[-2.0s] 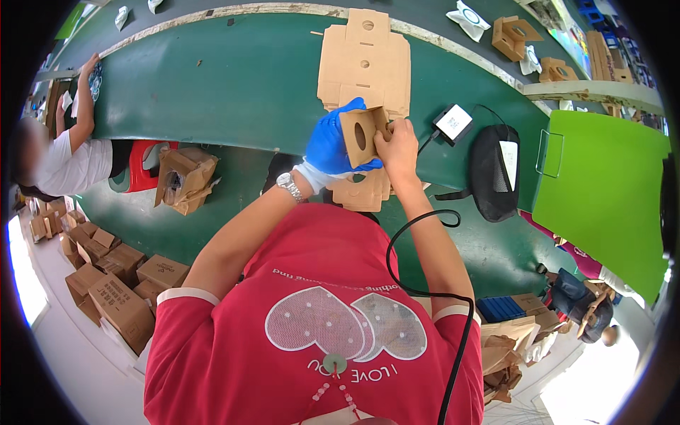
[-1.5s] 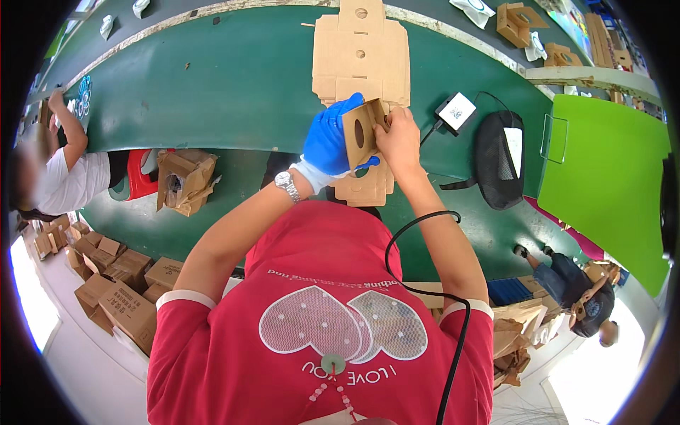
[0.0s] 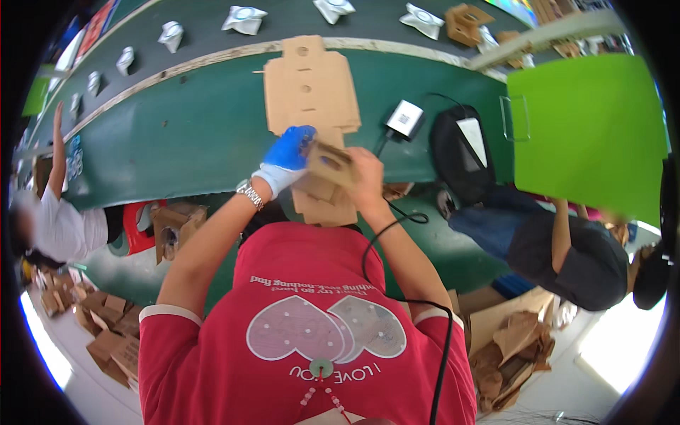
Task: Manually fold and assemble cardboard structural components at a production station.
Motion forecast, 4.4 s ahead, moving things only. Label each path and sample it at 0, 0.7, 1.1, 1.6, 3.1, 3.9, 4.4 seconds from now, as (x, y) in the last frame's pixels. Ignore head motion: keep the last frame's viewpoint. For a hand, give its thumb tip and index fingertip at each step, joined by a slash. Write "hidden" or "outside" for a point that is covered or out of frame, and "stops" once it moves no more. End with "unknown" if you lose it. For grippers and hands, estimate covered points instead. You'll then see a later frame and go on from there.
brown die-cut cardboard box: (330, 170) outside (398, 11) stops
brown die-cut cardboard box: (309, 104) (309, 104) (309, 104) (310, 117) (304, 122) (281, 161) (316, 186)
left hand: (309, 159)/(311, 135) (289, 2)/outside (295, 200)/(288, 184) (310, 174)/(301, 170) (310, 178)/(322, 179) (217, 138)/(225, 128) (297, 212)/(284, 176)
right hand: (344, 164)/(345, 153) (331, 198)/(358, 173) (329, 199)/(352, 173) (326, 191)/(352, 167) (331, 161)/(326, 176) (359, 160)/(304, 200) (326, 156)/(327, 103)

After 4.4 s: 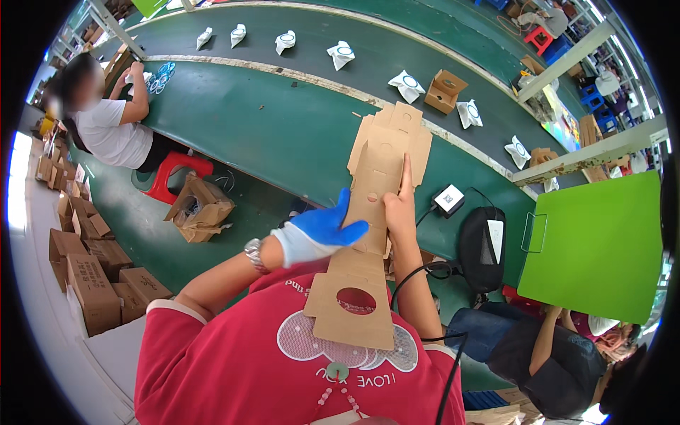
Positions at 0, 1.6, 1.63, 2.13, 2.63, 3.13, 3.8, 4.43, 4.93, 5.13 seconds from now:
brown die-cut cardboard box: (370, 212) (356, 261) (356, 258) (352, 163) (370, 164) (358, 217) (368, 206) (363, 243) (362, 247) (377, 184)
left hand: (347, 224)/(349, 193) (366, 203)/(368, 186) (370, 199)/(375, 177) (372, 211)/(377, 176) (369, 173)/(381, 166) (345, 213)/(353, 205) (365, 207)/(374, 193) (342, 216)/(354, 207) (364, 223)/(363, 216) (337, 178)/(347, 165)
right hand: (387, 194)/(403, 157) (371, 208)/(380, 200) (373, 207)/(382, 203) (382, 192)/(380, 195) (375, 218)/(420, 186) (388, 216)/(378, 200) (391, 204)/(379, 201) (406, 232)/(379, 219) (368, 228)/(369, 230) (390, 193)/(389, 198)

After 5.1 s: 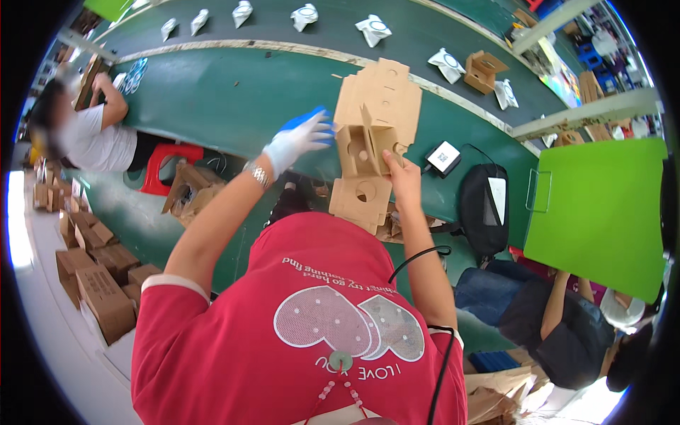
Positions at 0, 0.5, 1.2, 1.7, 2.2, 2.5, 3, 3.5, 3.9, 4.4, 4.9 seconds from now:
brown die-cut cardboard box: (369, 149) (392, 157) (370, 160) (355, 174) (356, 174) (349, 165) (351, 166) (348, 172) (345, 173) (375, 60) (413, 23)
left hand: (324, 146)/(334, 131) (399, 188)/(400, 129) (362, 187)/(367, 138) (351, 167)/(351, 153) (352, 165)/(355, 155) (338, 170)/(351, 152) (335, 166)/(351, 158) (348, 167)/(354, 153) (346, 169)/(353, 153) (351, 82)/(350, 81) (355, 79)/(354, 68)
right hand: (382, 157)/(382, 163) (382, 167)/(392, 160) (379, 166)/(389, 162) (374, 174)/(372, 160) (373, 173)/(376, 165) (374, 182)/(373, 168) (372, 183)/(368, 172) (371, 176)/(373, 163) (369, 176)/(368, 164) (386, 130)/(408, 126) (367, 210)/(392, 198)

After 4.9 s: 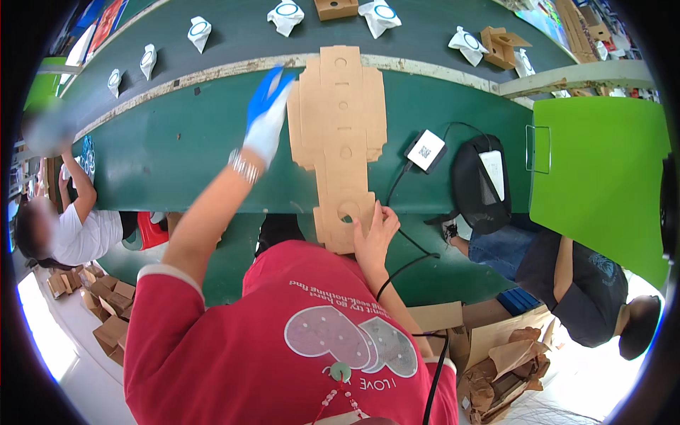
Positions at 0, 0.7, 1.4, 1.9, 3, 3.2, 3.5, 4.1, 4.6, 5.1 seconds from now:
brown die-cut cardboard box: (343, 130) (344, 132) (252, 180) (286, 177) (265, 204) (264, 203) (269, 219) (275, 222) (283, 229) (297, 152)
left hand: (292, 94)/(288, 76) (325, 203)/(324, 192) (194, 148)/(231, 127) (269, 181)/(277, 159) (239, 148)/(220, 105) (251, 169)/(247, 138) (243, 185)/(240, 146) (266, 201)/(281, 179) (279, 194)/(286, 174) (281, 212)/(281, 163)
right hand: (356, 222)/(379, 202) (355, 214)/(357, 201) (297, 235)/(296, 254) (320, 153)/(325, 117) (301, 161)/(299, 144) (299, 161)/(314, 142) (317, 182)/(302, 174) (285, 208)/(289, 191) (291, 190)/(305, 185) (291, 182)/(296, 171)

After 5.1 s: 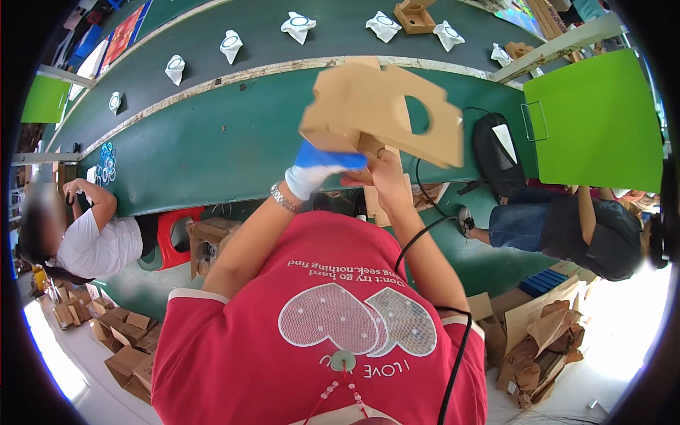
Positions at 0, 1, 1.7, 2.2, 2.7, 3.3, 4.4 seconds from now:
brown die-cut cardboard box: (367, 119) (352, 193) (358, 215) (355, 173) (384, 158) (374, 167) (373, 175)
left hand: (355, 170)/(351, 131) (330, 181)/(324, 153) (311, 174)/(327, 166) (329, 144)/(331, 132) (396, 176)/(389, 123) (379, 185)/(367, 139) (363, 169)/(356, 145)
right hand: (362, 145)/(359, 143) (380, 179)/(361, 174) (388, 164)/(368, 173) (369, 155)/(368, 161) (387, 158)/(393, 154) (384, 160)/(393, 156) (382, 166)/(385, 156)

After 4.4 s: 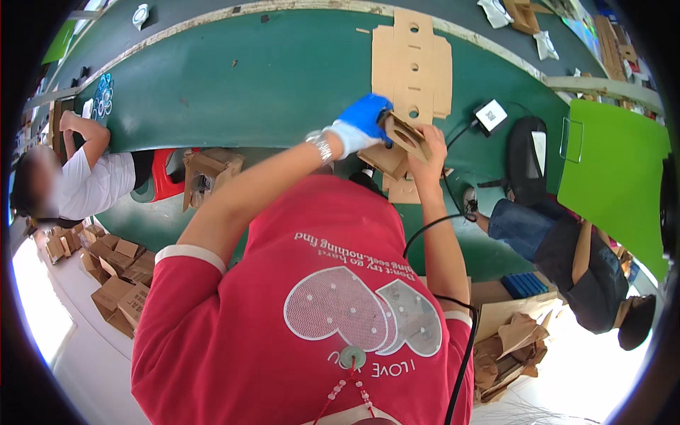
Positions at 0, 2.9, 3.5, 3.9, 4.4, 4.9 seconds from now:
brown die-cut cardboard box: (396, 143) outside stops
brown die-cut cardboard box: (413, 83) (373, 191) (359, 196) (373, 197) (376, 94) (389, 102)
left hand: (388, 136)/(386, 109) (364, 146)/(372, 132) (349, 132)/(362, 135) (387, 155)/(375, 139) (409, 157)/(419, 108) (373, 103)/(403, 96)
right hand: (410, 139)/(417, 130) (401, 157)/(398, 133) (408, 140)/(388, 139) (392, 155)/(402, 137) (420, 121)/(423, 129) (442, 160)/(440, 124)

